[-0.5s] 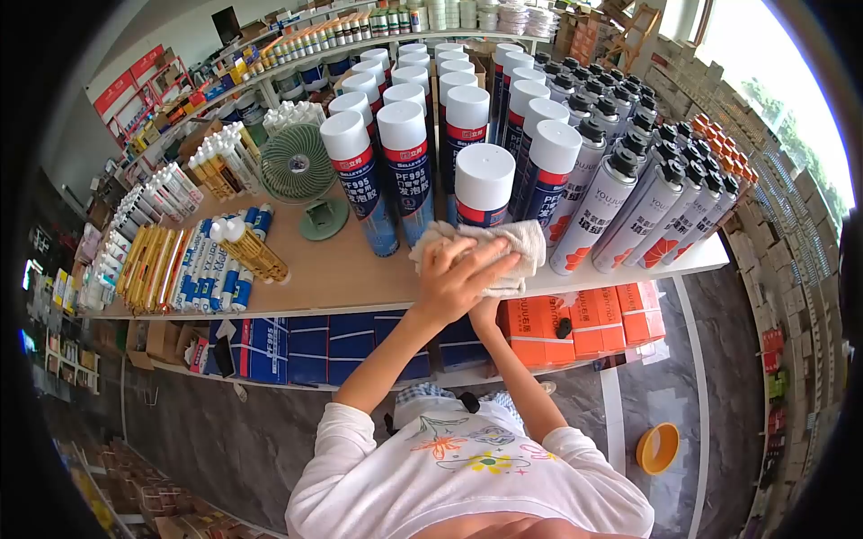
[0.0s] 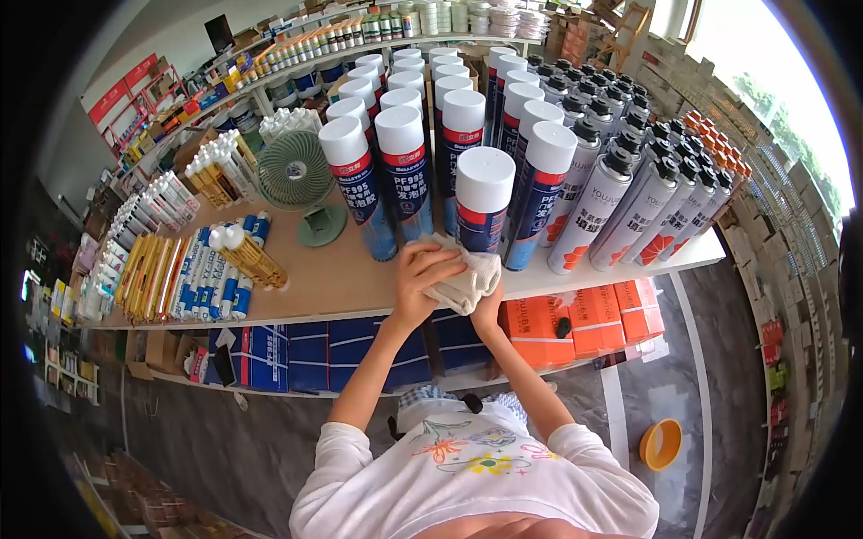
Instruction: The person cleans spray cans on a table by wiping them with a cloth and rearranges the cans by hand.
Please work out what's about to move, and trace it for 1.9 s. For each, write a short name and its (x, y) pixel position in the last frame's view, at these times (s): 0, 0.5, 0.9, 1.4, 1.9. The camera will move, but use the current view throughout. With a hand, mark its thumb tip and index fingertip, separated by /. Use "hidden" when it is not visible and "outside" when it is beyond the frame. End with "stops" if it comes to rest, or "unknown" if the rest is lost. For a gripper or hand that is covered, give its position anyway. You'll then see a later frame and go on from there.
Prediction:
off-white cloth: (461, 274) (480, 271) (482, 248) (469, 297) (441, 274)
left hand: (457, 281)/(461, 261) (484, 288)/(502, 264) (482, 267)/(504, 241) (466, 309)/(482, 289) (436, 282)/(439, 260)
right hand: (459, 280)/(486, 254) (466, 281)/(478, 261) (453, 286)/(470, 264) (456, 289)/(472, 264) (472, 289)/(479, 251)

